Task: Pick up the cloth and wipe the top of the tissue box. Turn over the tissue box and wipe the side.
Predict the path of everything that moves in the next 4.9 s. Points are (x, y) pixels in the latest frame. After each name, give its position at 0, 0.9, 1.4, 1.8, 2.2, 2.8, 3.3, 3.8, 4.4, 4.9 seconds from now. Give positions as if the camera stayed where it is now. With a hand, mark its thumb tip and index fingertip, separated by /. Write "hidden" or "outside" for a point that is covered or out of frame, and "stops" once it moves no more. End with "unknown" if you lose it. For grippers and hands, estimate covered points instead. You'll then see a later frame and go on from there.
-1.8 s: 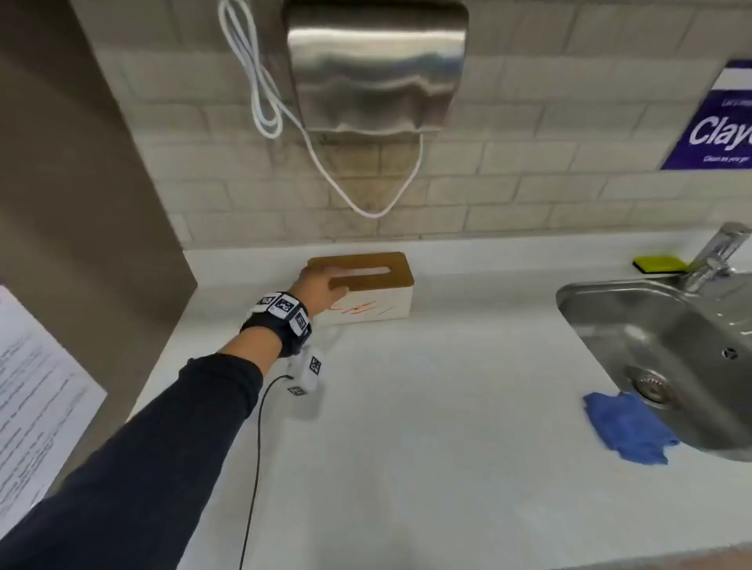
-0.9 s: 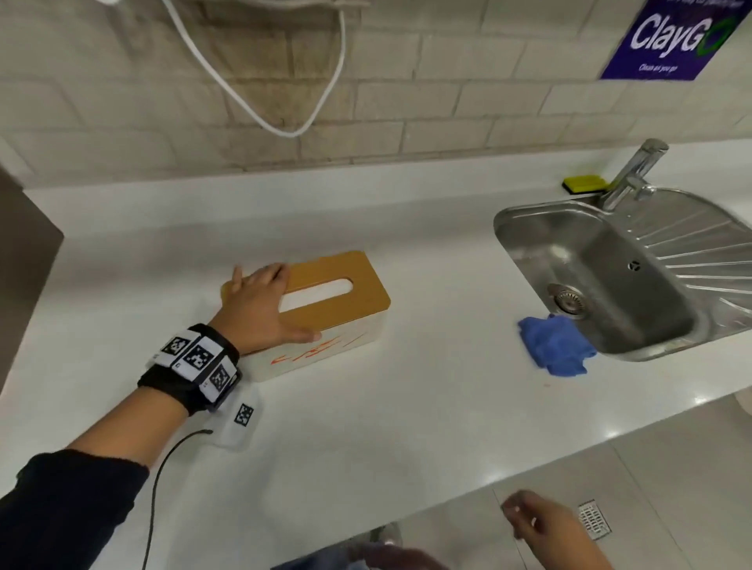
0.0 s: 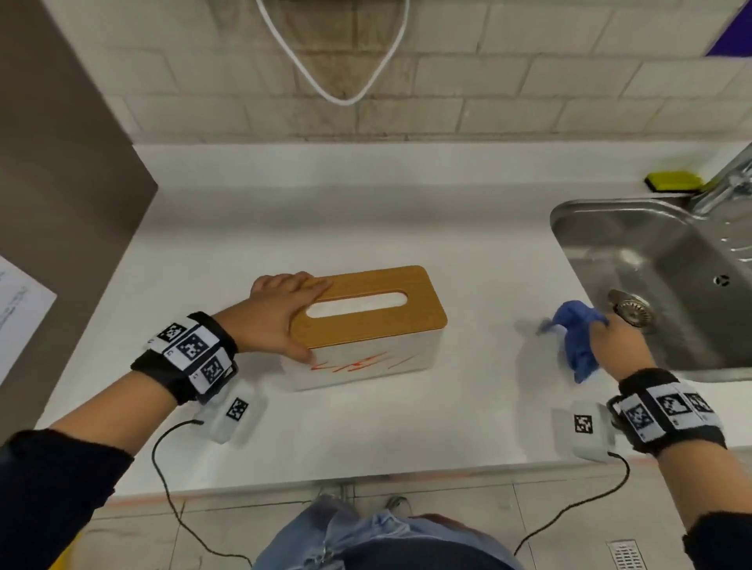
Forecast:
white tissue box with wooden lid: (360, 323) (325, 317) (347, 307) (340, 312) (348, 304) (350, 314) (304, 311) (293, 288) (277, 269) (254, 255)
blue cloth: (578, 335) (383, 276) (307, 338) (384, 277) (300, 348) (457, 305) (459, 312) (420, 305) (341, 269) (275, 219)
left hand: (321, 361)/(333, 280) (298, 304)/(330, 279) (301, 299)/(329, 273) (301, 304)/(330, 279) (302, 299)/(327, 281) (298, 308)/(329, 283) (233, 334)/(293, 277) (358, 345)/(332, 306) (254, 243)/(268, 244) (233, 215)/(258, 226)
right hand: (594, 328)/(591, 337) (389, 281)/(391, 255) (312, 357)/(292, 329) (390, 283)/(387, 253) (298, 368)/(278, 338) (463, 297)/(448, 277) (470, 279)/(472, 289) (430, 301)/(435, 292) (329, 230)/(357, 209) (281, 236)/(266, 188)

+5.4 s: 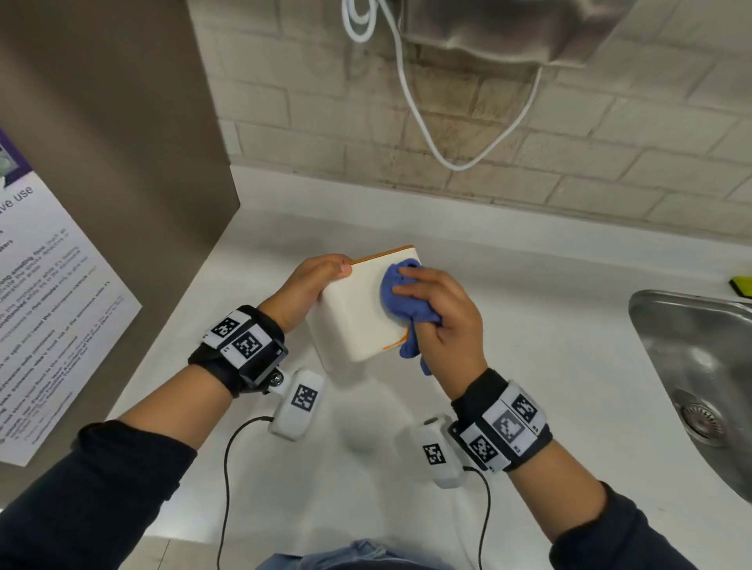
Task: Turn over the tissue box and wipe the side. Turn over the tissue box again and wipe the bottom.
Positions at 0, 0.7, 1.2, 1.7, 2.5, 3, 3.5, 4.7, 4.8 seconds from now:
white tissue box with wooden lid: (364, 307) (375, 320) (405, 382) (370, 357) (365, 355) (368, 347) (396, 359) (398, 360) (392, 364)
blue cloth: (407, 303) (408, 351) (529, 391) (543, 412) (538, 430) (535, 424) (475, 316) (466, 316) (432, 319)
left hand: (349, 269)/(353, 279) (355, 281)/(368, 289) (382, 391)/(404, 365) (297, 367)/(331, 350) (293, 316)/(349, 293) (397, 423)/(385, 373) (383, 324)/(381, 323) (385, 308)/(387, 322) (380, 303)/(393, 320)
right hand: (423, 309)/(396, 286) (418, 368)/(400, 388) (539, 372)/(542, 353) (559, 387)/(561, 367) (543, 420)/(521, 411) (544, 416)/(538, 401) (464, 327)/(475, 286) (475, 316)/(451, 299) (446, 323)/(417, 304)

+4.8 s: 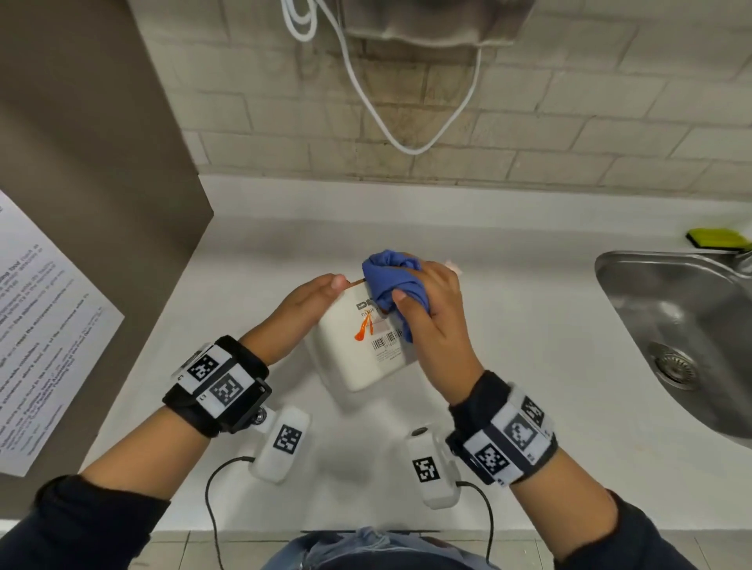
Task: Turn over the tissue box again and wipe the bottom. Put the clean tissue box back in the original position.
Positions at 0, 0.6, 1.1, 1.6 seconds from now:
white tissue box with wooden lid: (364, 334) (355, 313) (388, 329) (422, 354)
blue cloth: (394, 286) (368, 350) (506, 363) (624, 411)
left hand: (345, 277)/(363, 295) (344, 270)/(364, 288) (365, 304)/(368, 308) (486, 363)/(436, 336)
right hand: (406, 286)/(379, 274) (378, 338)/(366, 354) (517, 356)/(511, 380) (600, 432)/(626, 405)

